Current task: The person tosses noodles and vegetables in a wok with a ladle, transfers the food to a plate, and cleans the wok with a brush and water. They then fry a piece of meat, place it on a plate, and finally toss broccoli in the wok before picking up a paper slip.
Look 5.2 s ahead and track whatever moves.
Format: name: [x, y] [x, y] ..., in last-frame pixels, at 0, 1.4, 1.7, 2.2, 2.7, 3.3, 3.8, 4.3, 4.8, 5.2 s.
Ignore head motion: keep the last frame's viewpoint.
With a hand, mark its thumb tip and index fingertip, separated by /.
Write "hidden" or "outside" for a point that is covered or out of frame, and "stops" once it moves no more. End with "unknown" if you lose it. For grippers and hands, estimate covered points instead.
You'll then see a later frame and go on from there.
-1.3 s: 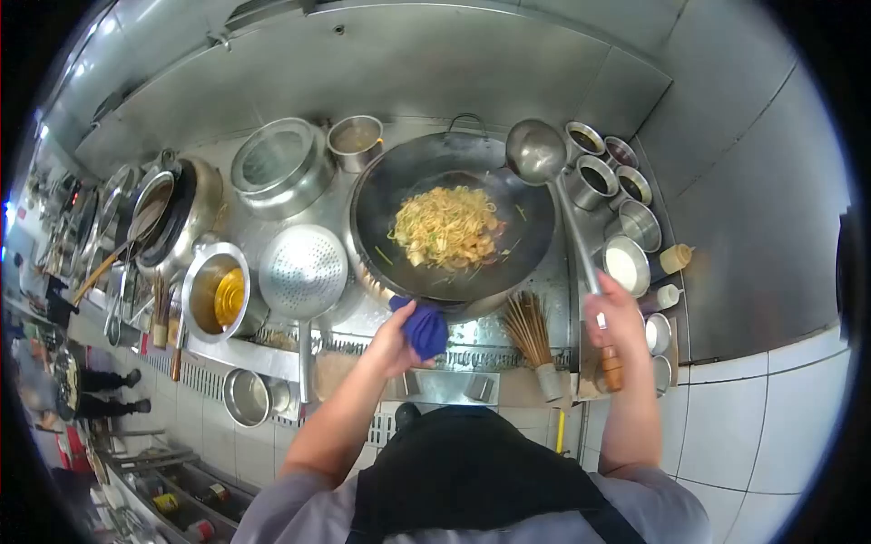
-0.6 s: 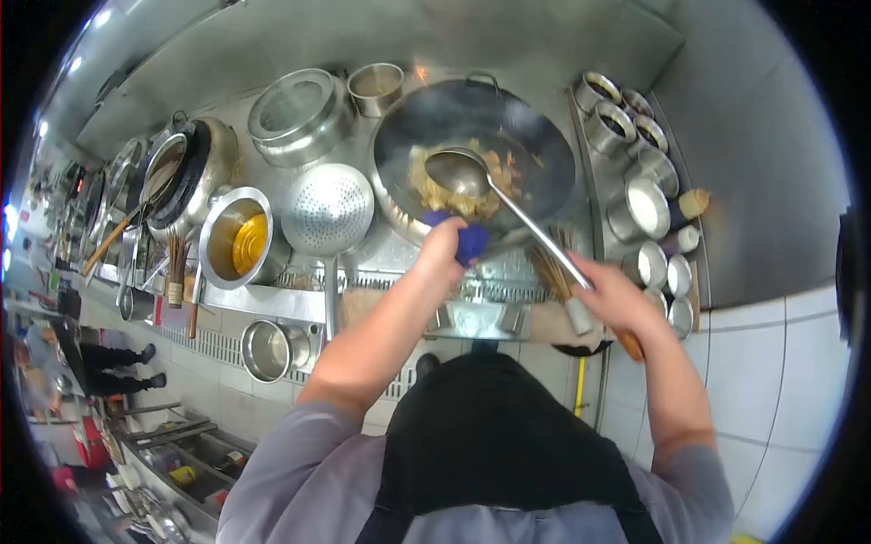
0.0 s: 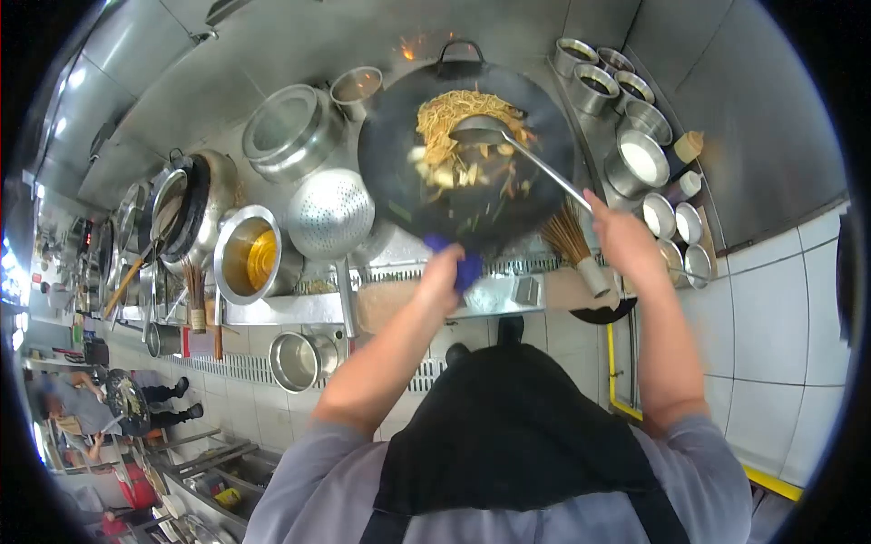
black wok: [465, 156] [458, 166] [459, 134] [452, 126] [452, 130] [459, 149] [446, 137] stops
long steel ladle with wooden grip: [550, 171] [558, 178] [579, 166] [479, 139] [571, 162] [535, 162] [566, 167] [285, 238] [277, 238] [504, 127]
blue cloth: [463, 267] [458, 293] [462, 217] [453, 258] [459, 214] [467, 263] [457, 233] [392, 339] [379, 362] [423, 288]
stir-fried noodles with vegetables: [464, 136] [448, 111] [449, 149] [441, 147] [461, 151] [456, 120] [446, 145] stops
left hand: [462, 250]/[464, 249] [459, 278]/[460, 272] [458, 200]/[463, 201] [453, 234]/[462, 242] [445, 187]/[467, 197] [463, 250]/[464, 246] [448, 202]/[463, 215] [385, 321]/[401, 317] [365, 345]/[380, 340] [401, 262]/[438, 270]
right hand: [601, 228]/[592, 194] [622, 233]/[613, 199] [640, 214]/[630, 184] [533, 164]/[515, 139] [620, 223]/[618, 195] [590, 217]/[587, 192] [613, 248]/[603, 226] [330, 262]/[315, 250] [304, 249]/[303, 248] [513, 158]/[512, 147]

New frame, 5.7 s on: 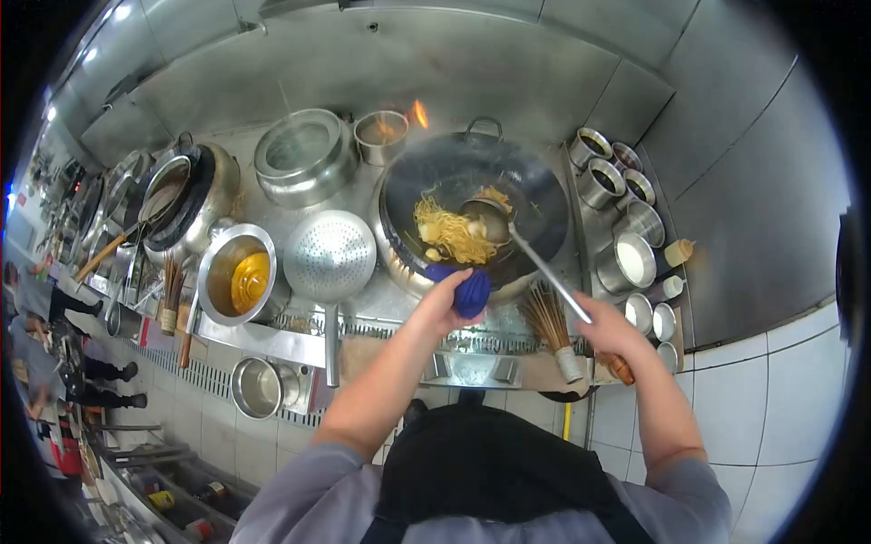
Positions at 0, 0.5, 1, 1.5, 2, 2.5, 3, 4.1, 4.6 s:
black wok: [475, 211] [472, 234] [473, 246] [469, 249] [480, 236] [473, 242] [494, 248] [447, 350] outside
long steel ladle with wooden grip: [547, 275] [547, 288] [555, 302] [554, 291] [552, 310] [565, 312] [525, 349] [510, 373] outside
blue cloth: [468, 291] [469, 336] [456, 349] [456, 365] [476, 341] [454, 349] [450, 340] [478, 447] outside
stir-fried noodles with vegetables: [457, 231] [463, 249] [474, 215] [471, 200] [473, 231] [460, 233] [476, 256] [426, 402] outside
left hand: [469, 266]/[477, 275] [470, 314]/[470, 312] [460, 336]/[459, 337] [461, 343]/[460, 338] [478, 308]/[476, 301] [456, 332]/[455, 327] [459, 345]/[454, 327] [471, 437]/[472, 439] outside
right hand: [576, 311]/[568, 285] [604, 343]/[597, 302] [606, 361]/[599, 328] [592, 355]/[590, 319] [608, 362]/[597, 331] [576, 380]/[580, 347] [537, 383]/[527, 377] [560, 375]/[538, 374] outside

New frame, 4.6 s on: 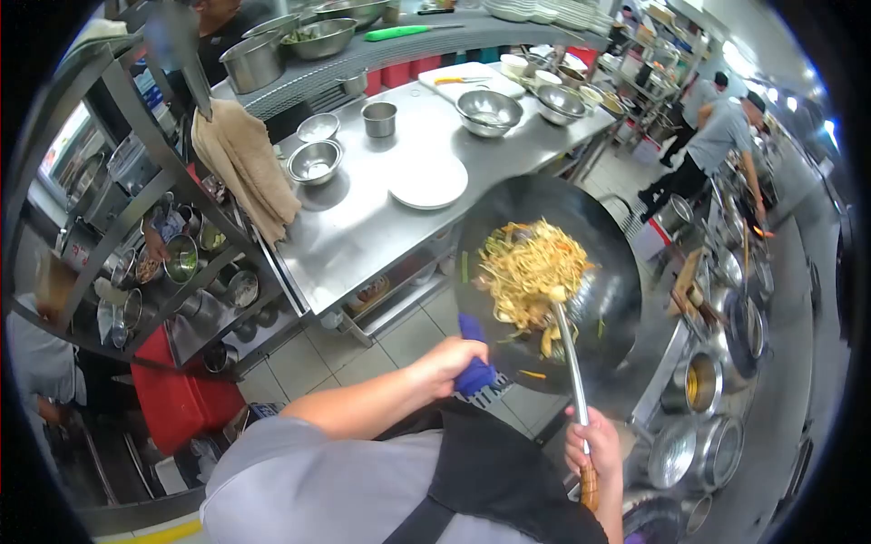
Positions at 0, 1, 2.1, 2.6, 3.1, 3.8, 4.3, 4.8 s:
black wok: [547, 283] [420, 216] [423, 202] [448, 168] [465, 149] [448, 170] [451, 169] [458, 157]
long steel ladle with wooden grip: [574, 374] [524, 130] [450, 133] [477, 171] [442, 160] [457, 121] [462, 148] [422, 128]
blue cloth: [474, 367] [482, 320] [531, 247] [542, 211] [548, 195] [523, 212] [522, 206] [534, 199]
stir-fried noodles with vegetables: [533, 272] [431, 111] [443, 203] [457, 182] [473, 165] [476, 139] stops
left hand: [487, 354]/[487, 352] [470, 307]/[464, 305] [516, 244]/[514, 248] [531, 206]/[524, 212] [536, 188]/[530, 195] [515, 206]/[506, 214] [513, 201]/[505, 209] [524, 191]/[505, 199]
right hand: [578, 427]/[571, 412] [571, 150]/[555, 150] [506, 132]/[484, 131] [517, 139]/[495, 140] [487, 146]/[462, 140] [493, 95]/[472, 97] [491, 113]/[473, 117] [464, 110]/[442, 107]

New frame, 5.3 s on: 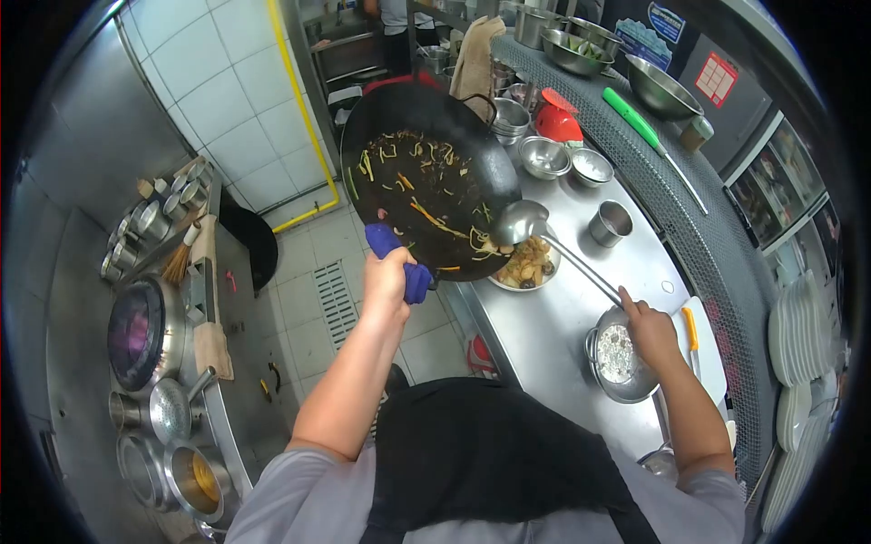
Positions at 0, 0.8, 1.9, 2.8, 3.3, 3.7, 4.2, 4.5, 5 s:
black wok: [430, 181] [428, 182] [424, 185] [423, 178] [415, 171] [415, 174] [407, 173] [425, 172] [418, 176]
long steel ladle with wooden grip: [582, 268] [492, 215] [601, 272] [579, 246] [557, 243] [539, 248] [597, 269] [509, 229] [600, 278]
blue cloth: [410, 275] [404, 278] [396, 273] [394, 269] [394, 266] [389, 269] [381, 268] [397, 264] [393, 261]
left hand: [409, 255]/[407, 241] [402, 255]/[404, 248] [396, 252]/[393, 241] [396, 251]/[393, 237] [391, 246]/[390, 233] [387, 251]/[385, 235] [381, 244]/[376, 237] [396, 245]/[392, 235] [391, 240]/[386, 236]
right hand: [636, 324]/[624, 288] [546, 288]/[537, 244] [654, 327]/[640, 293] [636, 309]/[624, 273] [611, 299]/[598, 264] [598, 319]/[587, 277] [653, 324]/[640, 289] [568, 298]/[554, 259] [655, 331]/[638, 299]

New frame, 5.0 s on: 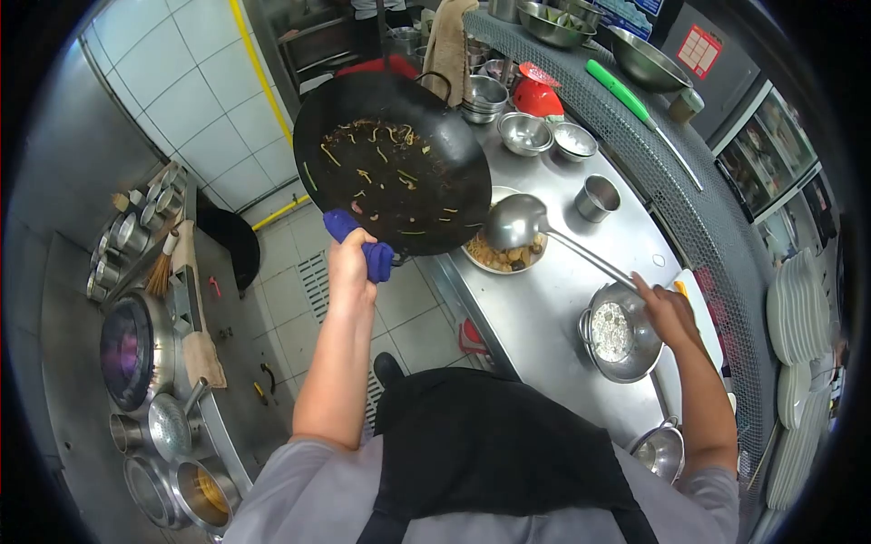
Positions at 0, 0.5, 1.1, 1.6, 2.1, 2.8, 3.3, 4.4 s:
black wok: [392, 163] [392, 153] [343, 152] [258, 192] [165, 250] [135, 358] stops
long steel ladle with wooden grip: [591, 257] [461, 172] [599, 247] [465, 239] [317, 210] [129, 228] [85, 341] [137, 451]
blue cloth: [373, 254] [365, 250] [305, 238] [222, 272] [166, 308] [157, 344] [157, 344] [201, 371]
left hand: [369, 233]/[364, 228] [363, 224]/[363, 217] [299, 220]/[303, 204] [213, 254]/[218, 254] [153, 294]/[156, 297] [144, 345]/[145, 345] [141, 350]/[147, 342] [198, 355]/[199, 376]
right hand: [650, 310]/[631, 277] [529, 242]/[512, 201] [643, 330]/[639, 287] [479, 319]/[481, 308] [355, 242]/[361, 240] [176, 204]/[173, 204] [106, 297]/[105, 299] [139, 435]/[139, 431]

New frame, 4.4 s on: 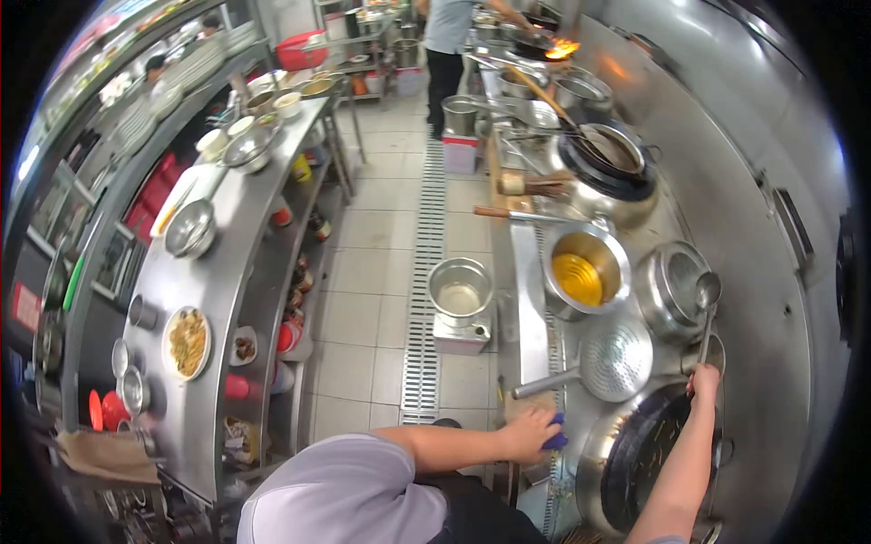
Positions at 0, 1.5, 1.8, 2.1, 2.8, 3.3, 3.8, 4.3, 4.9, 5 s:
long steel ladle with wooden grip: [705, 340] [691, 510] [690, 451] [578, 421] [581, 376] stops
large mesh strainer with wooden handle: [572, 124] [572, 124] [572, 124] [572, 124] [572, 124] [572, 124] [572, 124] [579, 126] [592, 92] [592, 87]
small mesh skimmer with metal handle: [603, 148] [603, 148] [603, 148] [603, 148] [603, 148] [603, 148] [621, 150] [619, 152] [610, 119] [612, 114]
piece of fried meat: hidden hidden hidden hidden hidden hidden [583, 113] [585, 108] [607, 91] [610, 92]
left hand: [544, 451]/[555, 426] [476, 505]/[486, 500] [423, 439]/[421, 432] [355, 437]/[352, 438] [349, 276]/[350, 274] [340, 208]/[341, 212] [446, 100]/[449, 109] [543, 87]/[546, 99] [537, 70]/[554, 72] [536, 66]/[553, 67]
right hand: [695, 363]/[694, 368] outside [666, 512]/[665, 502] [562, 475]/[558, 471] [493, 310]/[495, 321] [489, 140]/[494, 155] [587, 143]/[593, 147] [589, 147]/[587, 146] [559, 101]/[560, 104] [563, 97]/[563, 100]

